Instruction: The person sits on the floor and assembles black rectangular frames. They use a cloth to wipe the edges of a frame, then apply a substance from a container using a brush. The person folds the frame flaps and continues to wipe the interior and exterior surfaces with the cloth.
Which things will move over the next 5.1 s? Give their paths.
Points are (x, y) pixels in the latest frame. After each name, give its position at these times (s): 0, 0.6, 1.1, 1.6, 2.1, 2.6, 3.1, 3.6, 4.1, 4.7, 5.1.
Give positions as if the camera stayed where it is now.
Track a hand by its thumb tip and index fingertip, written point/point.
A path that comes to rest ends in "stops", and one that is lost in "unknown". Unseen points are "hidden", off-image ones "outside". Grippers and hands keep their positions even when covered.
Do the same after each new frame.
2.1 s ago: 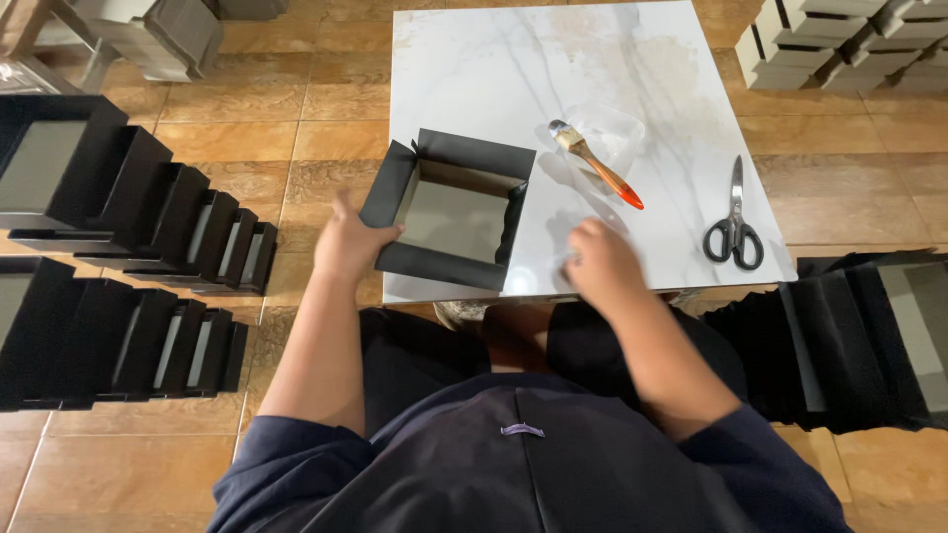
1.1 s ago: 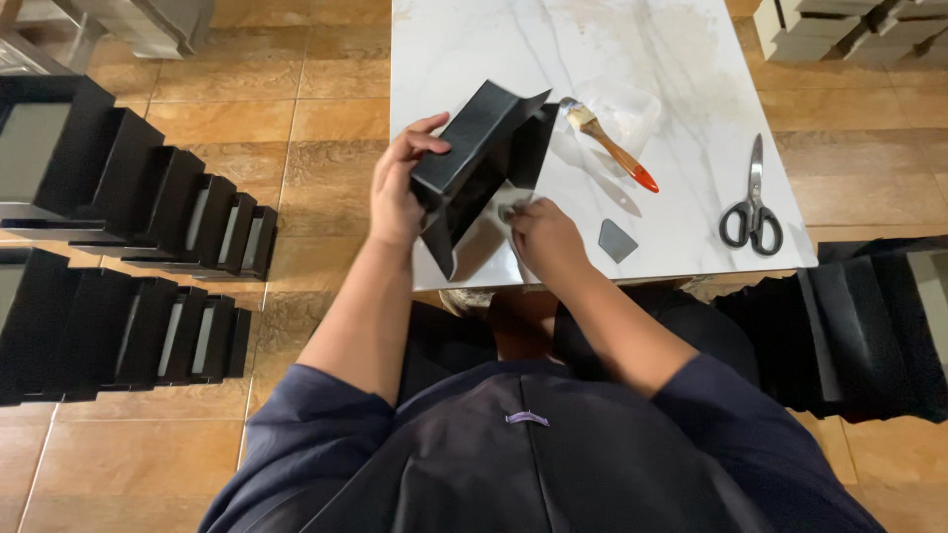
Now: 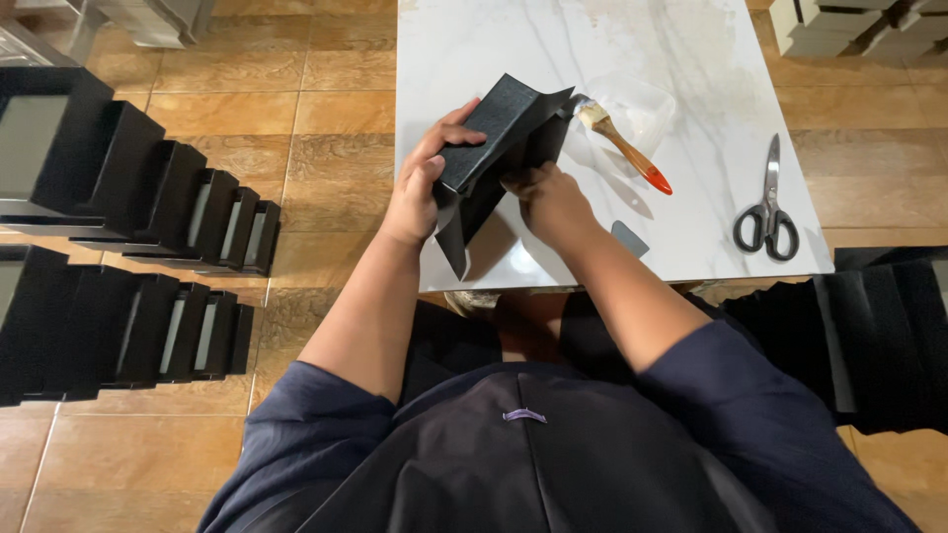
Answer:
black cardboard box with flaps: (499, 163) (499, 161) (498, 163) (504, 172) (503, 171) (504, 170) (502, 169) (503, 171) (502, 173) (504, 170) (522, 162)
left hand: (441, 162)/(483, 139) (441, 160)/(478, 142) (440, 160)/(474, 145) (442, 162)/(480, 152) (443, 162)/(478, 152) (442, 162)/(476, 153) (441, 162)/(478, 152) (441, 162)/(476, 152) (443, 163)/(478, 152) (446, 170)/(479, 143) (526, 218)/(517, 188)
right hand: (521, 197)/(513, 200) (517, 215)/(519, 212) (513, 198)/(509, 201) (514, 201)/(517, 204) (512, 203)/(518, 204) (510, 223)/(511, 212) (510, 223)/(510, 220) (493, 214)/(493, 208) (508, 215)/(507, 212) (511, 208)/(507, 211) (501, 223)/(495, 202)

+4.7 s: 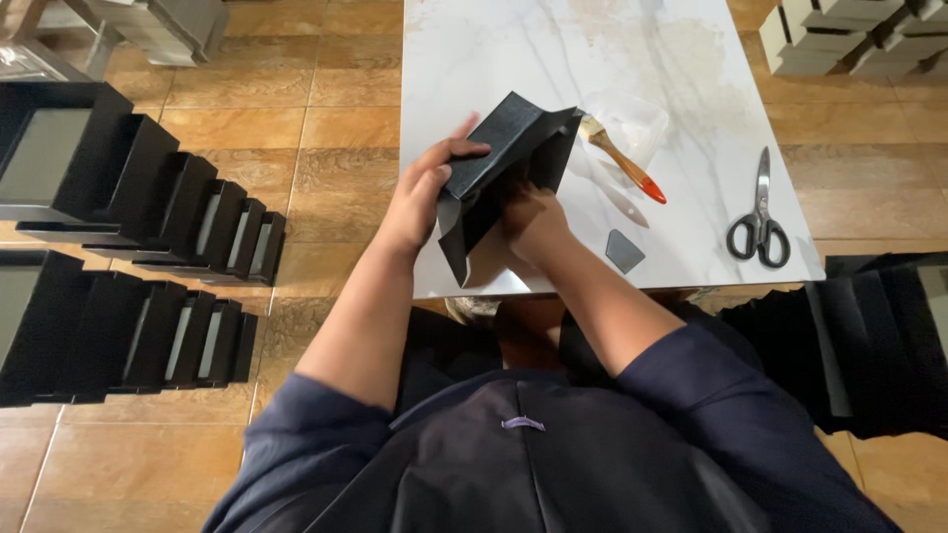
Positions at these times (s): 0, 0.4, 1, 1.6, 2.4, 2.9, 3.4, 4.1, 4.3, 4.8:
black cardboard box with flaps: (504, 176) (521, 168) (497, 176) stops
left hand: (449, 176)/(480, 151) (525, 221)/(516, 193) (448, 170)/(479, 156) (444, 171)/(472, 162) stops
right hand: (511, 217)/(508, 220) (502, 232)/(496, 211) (508, 215)/(502, 228) (465, 251)/(472, 255) (496, 211)/(504, 226) (488, 220)/(496, 221) (482, 229)/(487, 218) (479, 232)/(481, 240) (469, 265)/(464, 264) (475, 260)/(479, 262)

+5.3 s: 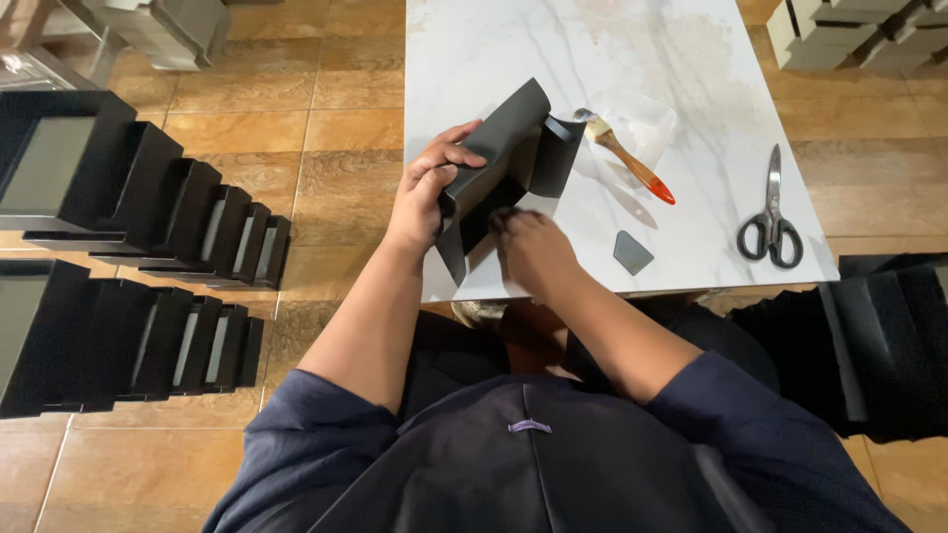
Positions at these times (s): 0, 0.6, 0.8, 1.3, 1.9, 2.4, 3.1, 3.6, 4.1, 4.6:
crumpled grey cloth: (502, 221) (513, 198) (475, 236) (475, 246) (588, 220) stops
right hand: (503, 236)/(504, 233) (510, 221)/(510, 219) (477, 258)/(477, 261) (486, 264)/(488, 271) (603, 304)/(623, 264) (491, 255)/(489, 248) (503, 223)/(513, 222) (503, 231)/(508, 223) (494, 230)/(500, 219) (512, 196)/(519, 204)

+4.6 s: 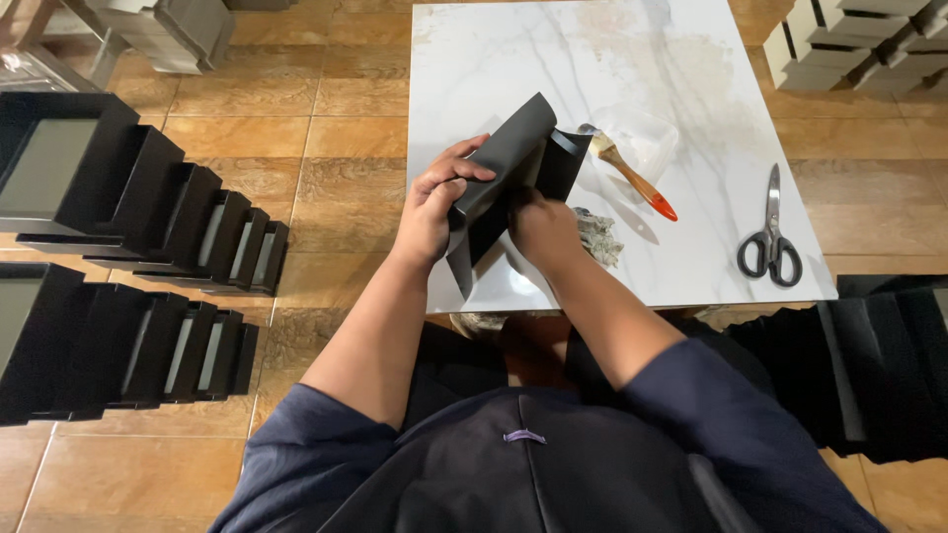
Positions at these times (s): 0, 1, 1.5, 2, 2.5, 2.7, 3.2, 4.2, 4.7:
black cardboard box with flaps: (512, 188) (514, 188) (511, 186) (514, 185) (514, 188) (512, 191) (506, 201) (483, 215) (485, 218)
left hand: (462, 185)/(490, 176) (463, 185)/(491, 175) (460, 184)/(488, 175) (463, 186)/(490, 176) (463, 187)/(491, 176) (462, 189)/(490, 179) (437, 216)/(469, 205) (411, 241)/(438, 228) (412, 241)/(439, 228)
right hand: (516, 211)/(523, 219) (494, 265)/(499, 264) (511, 238)/(522, 238) (508, 219)/(515, 225) (478, 258)/(486, 256) (507, 232)/(511, 233) (467, 270)/(471, 269) (472, 275)/(477, 266) (462, 277)/(474, 269)

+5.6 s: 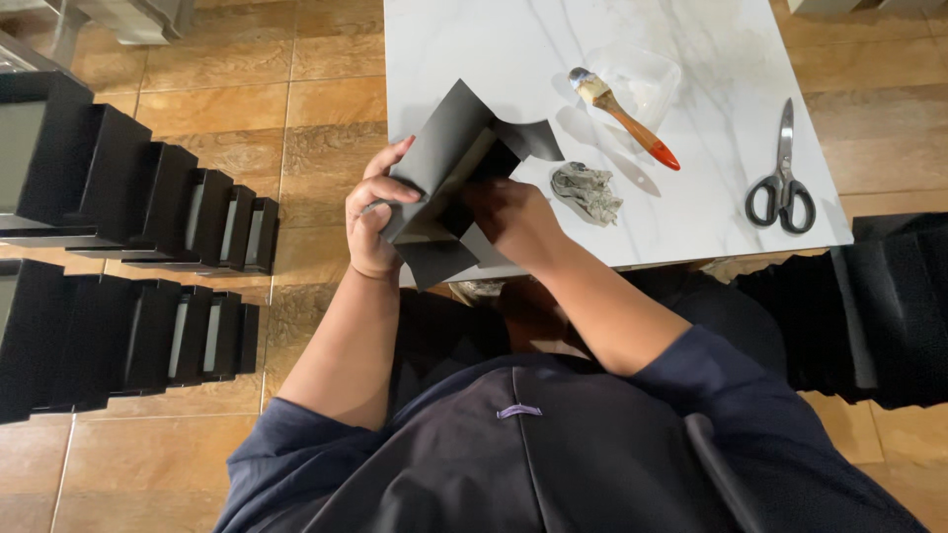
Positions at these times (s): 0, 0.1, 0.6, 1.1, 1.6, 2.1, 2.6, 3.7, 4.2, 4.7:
black cardboard box with flaps: (464, 181) (465, 177) (469, 182) (479, 169) (504, 173) (502, 175) (504, 170) (497, 141) stops
left hand: (386, 213)/(414, 201) (387, 211)/(416, 198) (391, 209)/(420, 195) (402, 194)/(436, 182) (440, 157)/(478, 154) (440, 159)/(473, 158) (444, 159)/(476, 156) (438, 150)/(470, 140) stops
right hand: (466, 196)/(467, 205) (457, 226)/(460, 228) (478, 236)/(491, 232) (479, 223)/(475, 215) (470, 248)/(481, 250) (481, 250)/(478, 247) (502, 249)/(490, 246) (490, 218)/(479, 207) (499, 204)/(499, 191) (483, 227)/(484, 223)

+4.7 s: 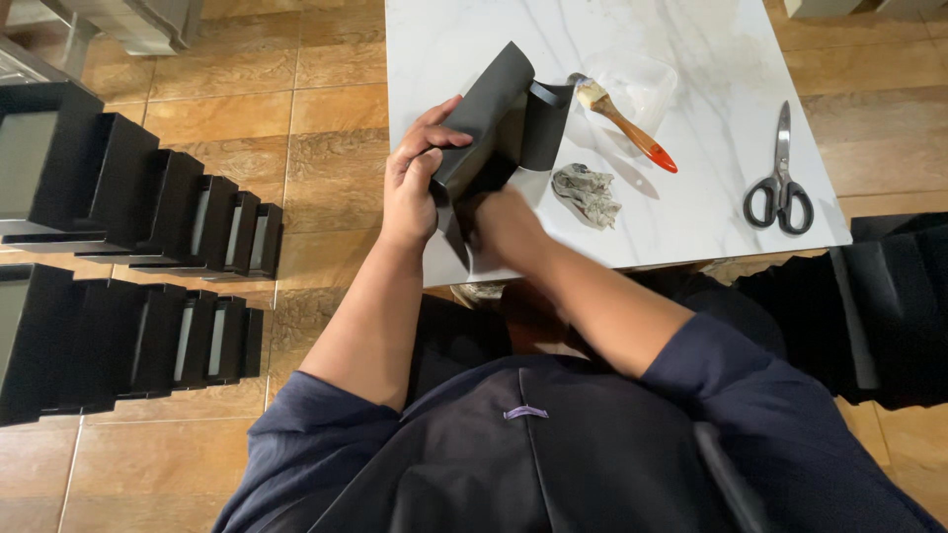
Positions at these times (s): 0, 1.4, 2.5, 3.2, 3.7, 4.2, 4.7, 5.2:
right hand: (481, 231)/(482, 226) (480, 221)/(488, 222) (481, 226)/(481, 233) (465, 236)/(470, 225) (499, 202)/(506, 191) (481, 230)/(482, 224) (469, 221)/(473, 209) (495, 204)/(502, 196)

